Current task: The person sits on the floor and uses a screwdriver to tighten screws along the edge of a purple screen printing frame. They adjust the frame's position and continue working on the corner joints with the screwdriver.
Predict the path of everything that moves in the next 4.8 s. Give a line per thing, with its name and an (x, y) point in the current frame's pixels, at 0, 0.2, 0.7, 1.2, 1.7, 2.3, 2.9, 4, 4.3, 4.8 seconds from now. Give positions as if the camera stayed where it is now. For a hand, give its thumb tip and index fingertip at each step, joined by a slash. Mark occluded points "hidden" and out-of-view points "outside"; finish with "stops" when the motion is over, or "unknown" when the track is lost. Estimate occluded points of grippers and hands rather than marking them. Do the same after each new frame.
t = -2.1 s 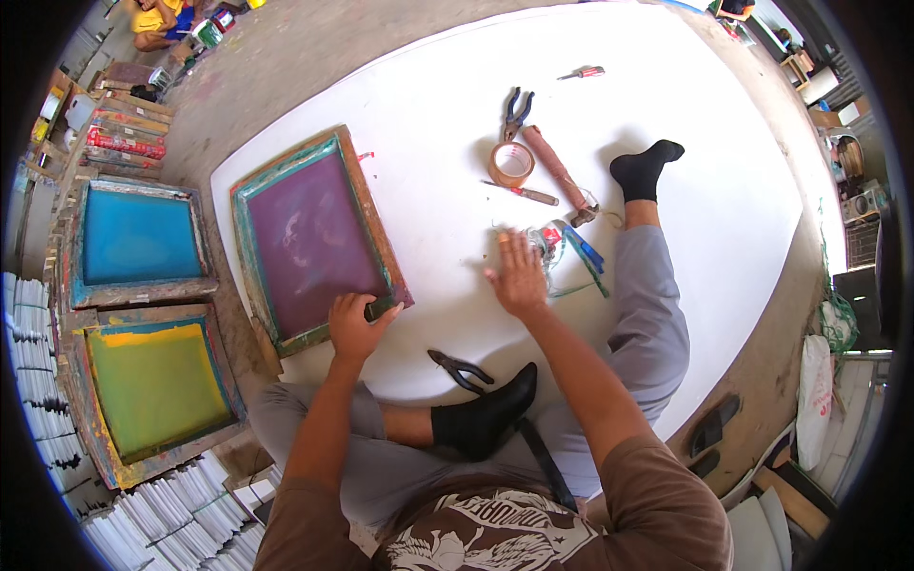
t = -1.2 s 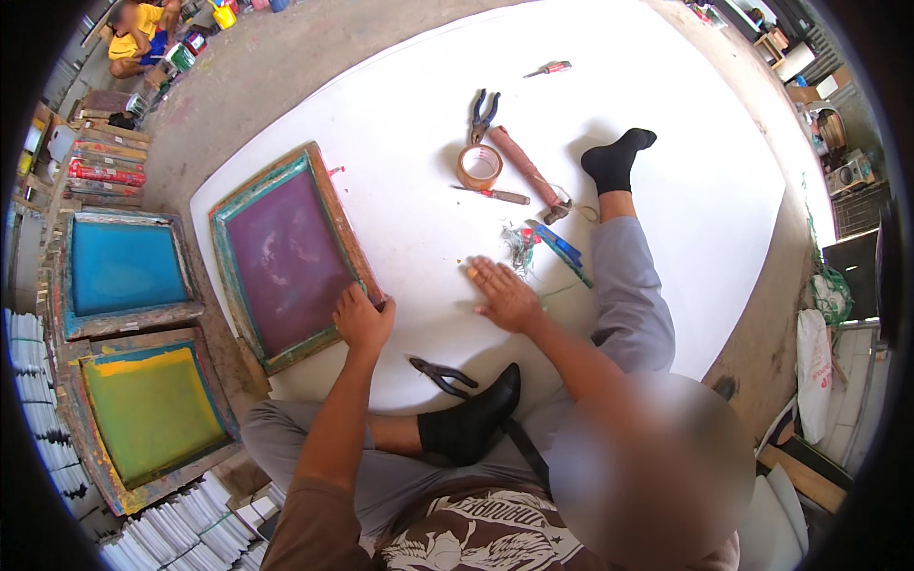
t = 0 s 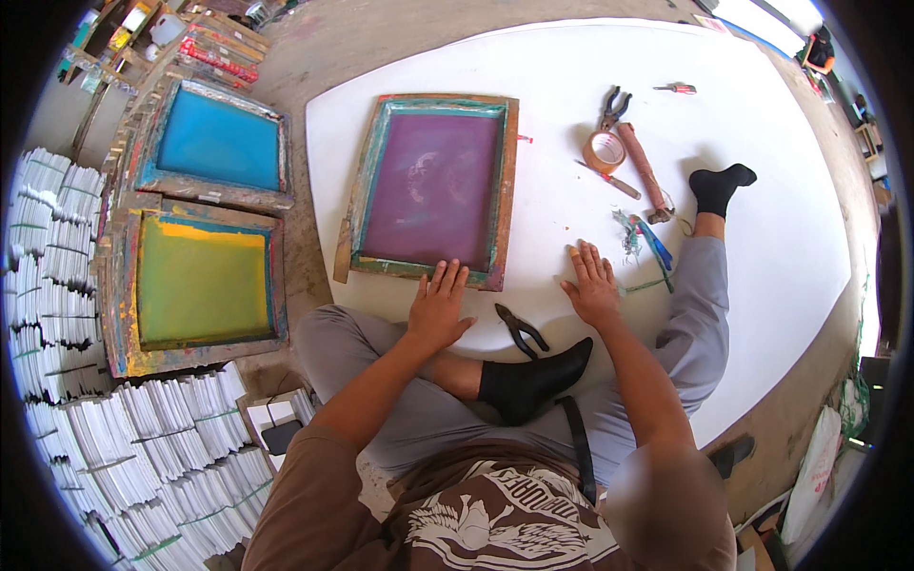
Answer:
purple screen printing frame: (433, 188) (431, 189) (433, 189) (423, 173) (424, 172) (425, 171) (425, 171) (415, 177) (420, 176) (421, 182)
black combination pliers: (520, 328) (520, 328) (520, 328) (520, 328) (520, 328) (520, 328) (520, 328) (558, 288) (559, 288) (571, 287)
left hand: (472, 320)/(463, 268) (448, 315)/(421, 264) (407, 294)/(373, 265) (375, 268)/(390, 238) (381, 267)/(390, 243) (388, 263)/(394, 243) (498, 253)/(475, 234) (446, 285)/(438, 262) (394, 291)/(396, 267) (446, 259)/(430, 229)
right hand: (564, 284)/(576, 249) (564, 283)/(575, 247) (546, 287)/(557, 253) (472, 283)/(468, 267) (419, 295)/(421, 289) (430, 293)/(430, 285) (592, 262)/(603, 262) (545, 296)/(567, 280) (549, 296)/(568, 279) (534, 255)/(555, 224)

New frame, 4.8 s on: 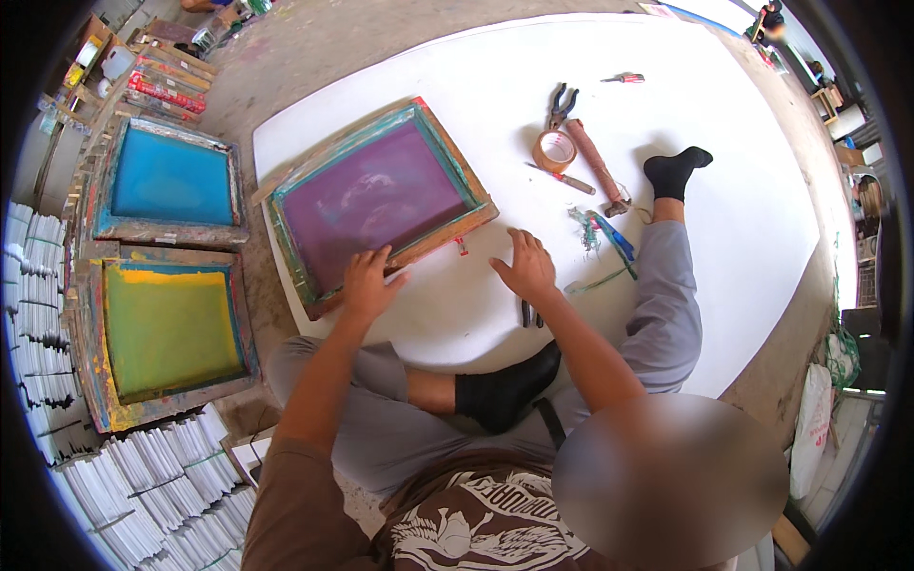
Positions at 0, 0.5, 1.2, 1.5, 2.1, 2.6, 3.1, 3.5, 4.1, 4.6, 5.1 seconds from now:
long screwdriver with red and brown handle: (566, 178) (566, 178) (566, 178) (553, 191) (515, 283) (498, 336) (493, 352) stops
blue utility knife: (615, 237) (615, 237) (615, 237) (615, 237) (615, 237) (615, 237) (610, 232) (553, 246) (439, 279) stops
small red tape scrap: (461, 246) (461, 246) (461, 246) (461, 246) (461, 246) (461, 246) (461, 246) (461, 246) (380, 312) hidden hidden
left hand: (407, 276)/(388, 247) (396, 270)/(384, 262) (399, 264)/(395, 272) (399, 268)/(395, 271) (424, 277)/(413, 250) (431, 276)/(414, 243) (423, 279)/(392, 240) (431, 281)/(392, 238) (434, 284)/(400, 239) unknown
right hand: (495, 262)/(513, 229) (479, 265)/(495, 236) (562, 201)/(571, 179) (552, 201)/(561, 195) (510, 288)/(521, 285) (499, 327)/(511, 319) (614, 245)/(623, 233) (561, 259)/(562, 237) (469, 288)/(456, 273) (465, 284)/(452, 269) (469, 291)/(459, 272)

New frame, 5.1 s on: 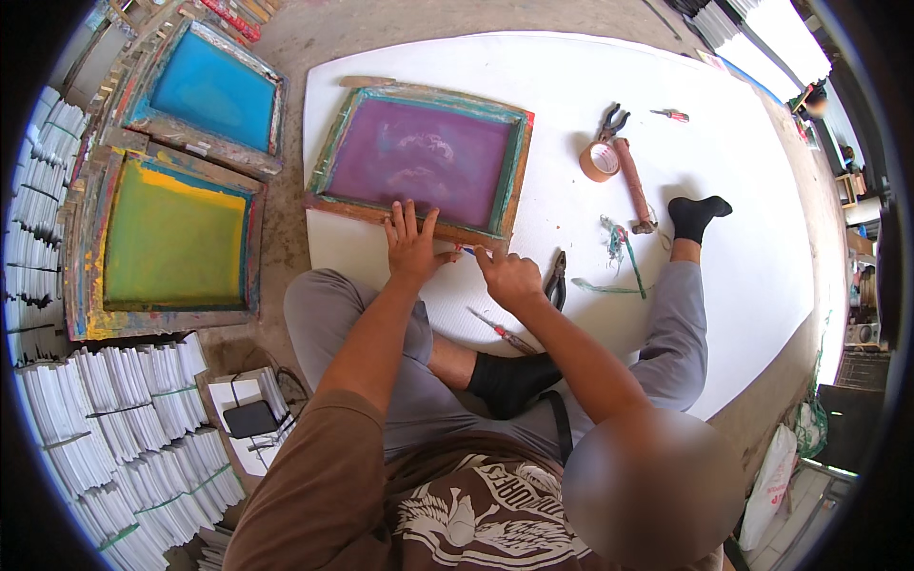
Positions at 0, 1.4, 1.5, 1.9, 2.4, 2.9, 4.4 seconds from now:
blue utility knife: (473, 251) (497, 255) (504, 254) (635, 255) (637, 252) (630, 252) (635, 261)
small red tape scrap: hidden (457, 254) (457, 253) (457, 256) (489, 252) (605, 220) hidden
right hand: (492, 271)/(486, 250) (513, 270)/(511, 251) (521, 270)/(521, 251) (626, 262)/(628, 263) (626, 258)/(621, 258) (621, 266)/(618, 265) (575, 270)/(584, 261)

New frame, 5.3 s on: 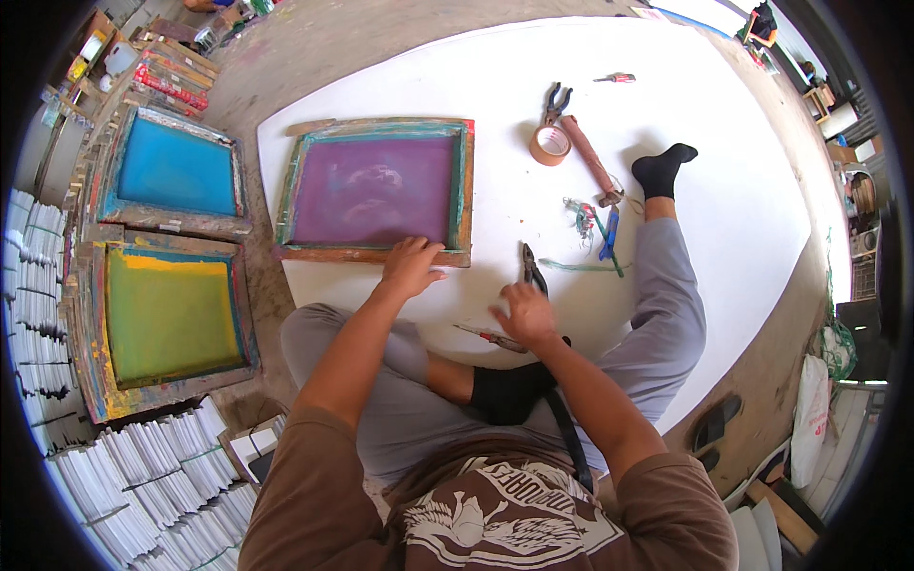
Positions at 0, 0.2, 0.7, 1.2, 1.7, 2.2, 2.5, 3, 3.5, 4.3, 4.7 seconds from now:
purple screen printing frame: (374, 190) (374, 190) (376, 190) (375, 191) (376, 195) (389, 184) stops
long screwdriver with red and brown handle: (491, 337) (482, 335) (510, 316) (505, 297) (494, 281) (488, 287) (480, 285) (468, 289) (466, 290) stops
left hand: (443, 275)/(440, 249) (454, 272)/(452, 247) (463, 275)/(457, 249) (452, 262)/(445, 254) (435, 240)/(419, 259) (437, 243)/(419, 260) (426, 232)/(407, 249) stops
right hand: (495, 315)/(505, 297) (479, 337)/(488, 327) (505, 293)/(520, 295) (500, 301)/(502, 297) (492, 289)/(490, 278) (491, 299)/(483, 282) (483, 299)/(475, 283) (476, 304)/(464, 289) (478, 303)/(462, 287) (468, 306)/(468, 303) (468, 304)/(465, 293)

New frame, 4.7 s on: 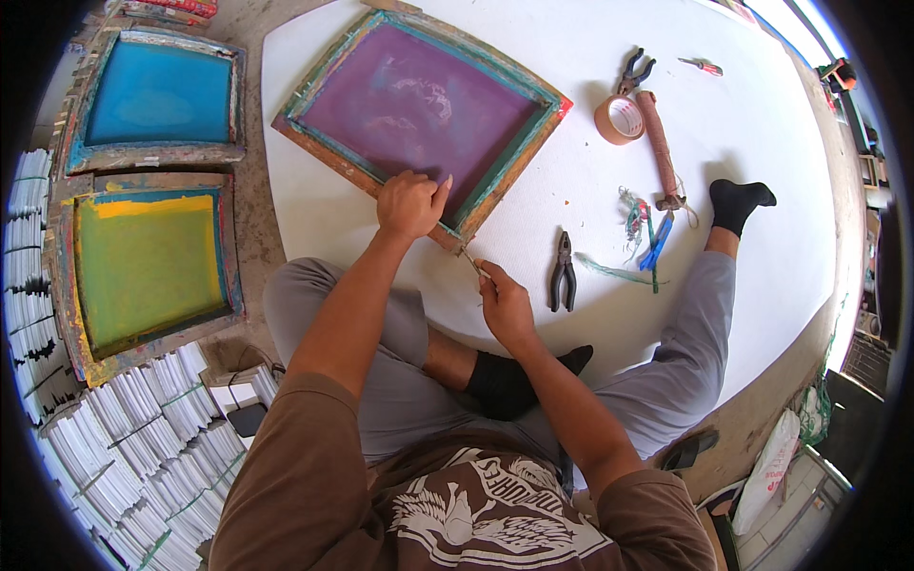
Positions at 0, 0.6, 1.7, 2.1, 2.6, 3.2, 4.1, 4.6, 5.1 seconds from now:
long screwdriver with red and brown handle: (483, 277) (482, 274) (480, 272) (484, 255) stops
right hand: (483, 280)/(481, 265) (484, 283)/(484, 265) (486, 278)/(477, 263) (492, 267)/(486, 248) (492, 268)/(483, 243) (482, 272)/(480, 245) (493, 270)/(484, 246) (484, 267)/(477, 243) (480, 257)/(478, 249)

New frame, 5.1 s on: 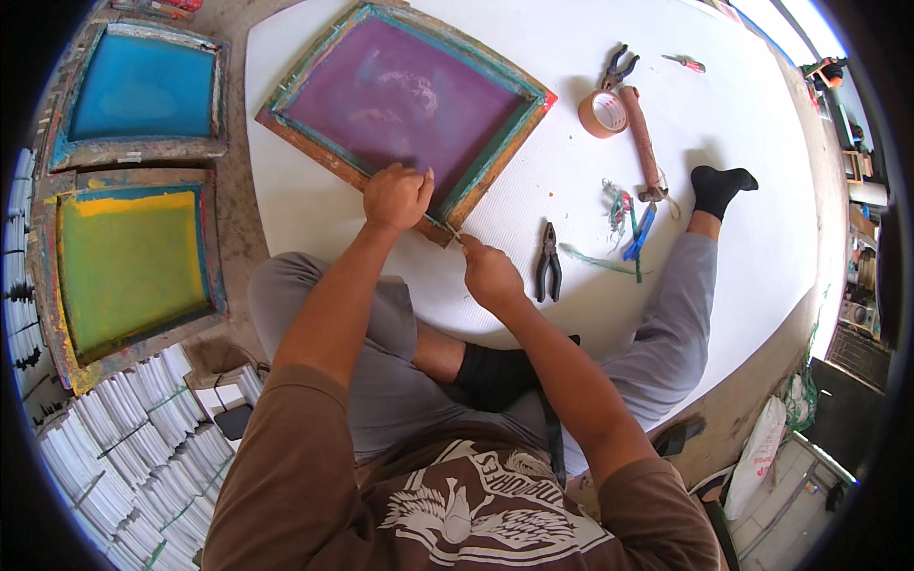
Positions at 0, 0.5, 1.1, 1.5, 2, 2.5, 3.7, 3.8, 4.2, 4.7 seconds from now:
right hand: (465, 250)/(463, 242) (465, 256)/(465, 256) (471, 268)/(469, 254) (472, 261)/(468, 232) (474, 261)/(470, 233) (477, 261)/(471, 232) (466, 257)/(464, 226) (471, 262)/(467, 232) (463, 255)/(461, 232) (462, 243)/(461, 225)

